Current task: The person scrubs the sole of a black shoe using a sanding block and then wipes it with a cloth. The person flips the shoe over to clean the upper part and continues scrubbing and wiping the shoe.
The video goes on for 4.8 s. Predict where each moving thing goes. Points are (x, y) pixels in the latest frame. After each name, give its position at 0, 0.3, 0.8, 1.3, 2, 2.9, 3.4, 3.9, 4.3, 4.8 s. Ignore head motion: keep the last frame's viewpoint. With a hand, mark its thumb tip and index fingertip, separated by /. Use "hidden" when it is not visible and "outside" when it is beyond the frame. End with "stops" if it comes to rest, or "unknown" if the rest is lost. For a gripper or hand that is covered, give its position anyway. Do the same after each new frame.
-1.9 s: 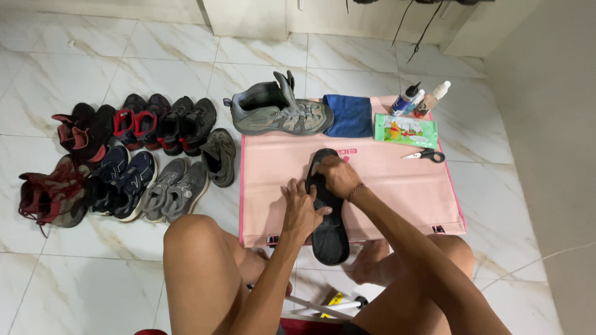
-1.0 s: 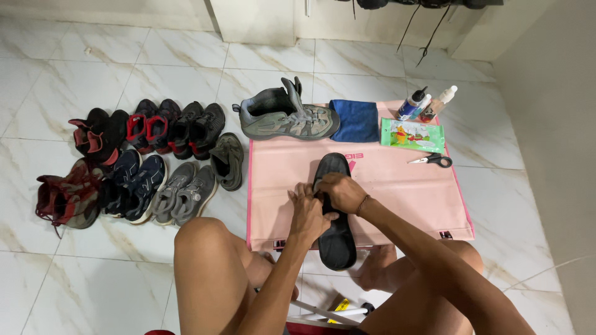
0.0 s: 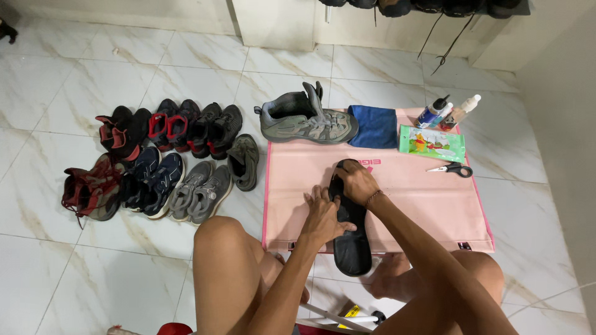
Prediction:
small grey sanding block: (337, 170) (339, 169) (336, 177) (335, 191) (333, 189) (338, 166) (361, 171) (342, 213) (339, 203) (338, 214)
left hand: (355, 228)/(337, 198) (356, 229)/(337, 199) (356, 230)/(337, 199) (356, 229)/(336, 198) (357, 228)/(336, 204) (353, 226)/(334, 197) (347, 221)/(338, 195) (338, 188)/(330, 188) stops
right hand: (340, 175)/(335, 172) (343, 175)/(339, 172) (341, 183)/(332, 180) (341, 191)/(336, 195) (338, 192)/(330, 194) (342, 170)/(343, 169) (361, 174)/(358, 171) (343, 224)/(342, 224) (345, 214)/(343, 218) (340, 223)/(338, 222)

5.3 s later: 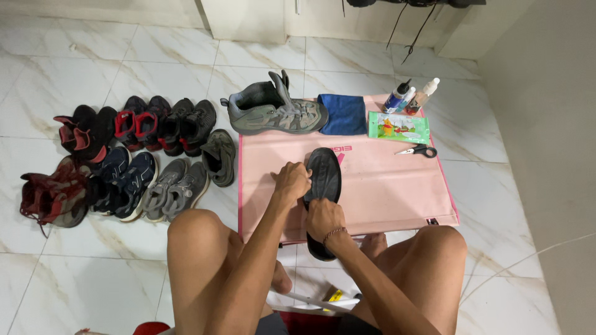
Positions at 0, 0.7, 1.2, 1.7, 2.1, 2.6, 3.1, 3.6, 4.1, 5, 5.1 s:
black rubber shoe sole: (323, 198) (322, 204) (321, 204) (317, 206) stops
small grey sanding block: (310, 203) (312, 224) (312, 220) (323, 193) (321, 157) (318, 159) (319, 157) (320, 156) (321, 155) (313, 165) (318, 161)
right hand: (313, 212)/(315, 214) (318, 232)/(319, 233) (318, 227)/(318, 228) (326, 196)/(327, 200) (325, 166)/(323, 160) (327, 160)/(325, 159) (326, 163)/(317, 153) (333, 160)/(326, 154) (330, 158)/(326, 159) (316, 172)/(316, 176) (322, 165)/(322, 167)

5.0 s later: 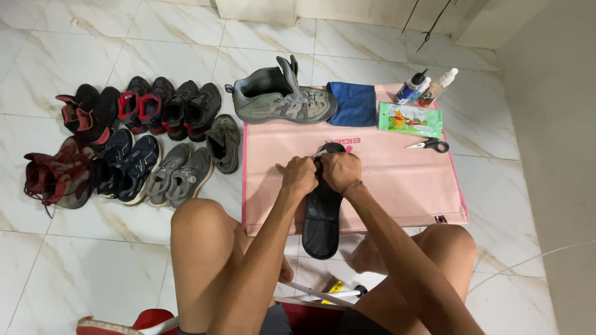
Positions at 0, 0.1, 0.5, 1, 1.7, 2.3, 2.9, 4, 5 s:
black rubber shoe sole: (323, 200) (323, 200) (325, 200) (325, 203) (328, 200) (329, 200) (330, 198) (358, 149) (348, 151)
small grey sanding block: (320, 155) (326, 152) (324, 156) (317, 153) hidden hidden (353, 154) hidden (394, 188)
left hand: (314, 179)/(312, 172) (316, 179)/(313, 171) (316, 182)/(314, 176) (317, 181)/(314, 175) (318, 181)/(318, 174) (320, 180)/(317, 174) (312, 165)/(319, 153) (342, 113)/(342, 93) (291, 120)/(289, 112)
right hand: (324, 163)/(324, 167) (330, 156)/(330, 158) (329, 160)/(327, 157) (320, 159)/(320, 159) (331, 148)/(328, 148) (339, 151)/(336, 150) (355, 159)/(353, 155) (368, 152)/(372, 137) (399, 153)/(405, 140)

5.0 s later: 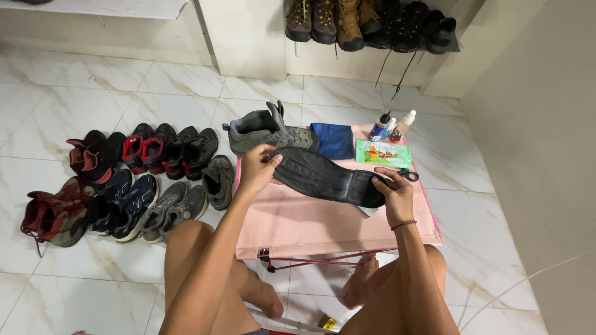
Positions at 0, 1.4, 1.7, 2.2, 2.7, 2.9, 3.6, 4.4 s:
black rubber shoe sole: (329, 179) (341, 181) (342, 179) (336, 178) (343, 178) (344, 173) (344, 173) (353, 174)
left hand: (278, 153)/(276, 146) (290, 164)/(285, 159) (285, 162)/(289, 160) (289, 156)/(290, 161) (300, 163)/(302, 167) (303, 177)/(305, 163) (299, 166)/(291, 166) (348, 200)/(346, 169)
right hand: (373, 179)/(378, 168) (392, 174)/(401, 168) (389, 175)/(395, 168) (371, 169)/(358, 175) (363, 177)/(360, 174) (340, 180)/(341, 176) (379, 172)/(345, 162) (378, 176)/(349, 165)

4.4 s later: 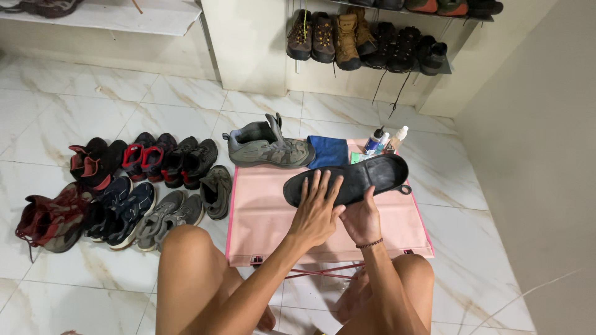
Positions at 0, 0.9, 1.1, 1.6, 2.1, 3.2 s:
black rubber shoe sole: (347, 182) (399, 163) (399, 167) (392, 170) (368, 170) (329, 179)
left hand: (342, 207)/(341, 177) (329, 171)/(309, 157) (316, 161)/(324, 156) (311, 160)/(319, 158) (305, 150)/(313, 148) (313, 155)/(317, 158)
right hand: (372, 185)/(344, 173) (407, 178)/(404, 156) (402, 182)/(401, 157) (407, 178)/(396, 151) (383, 176)/(366, 171) (348, 153)/(340, 161)

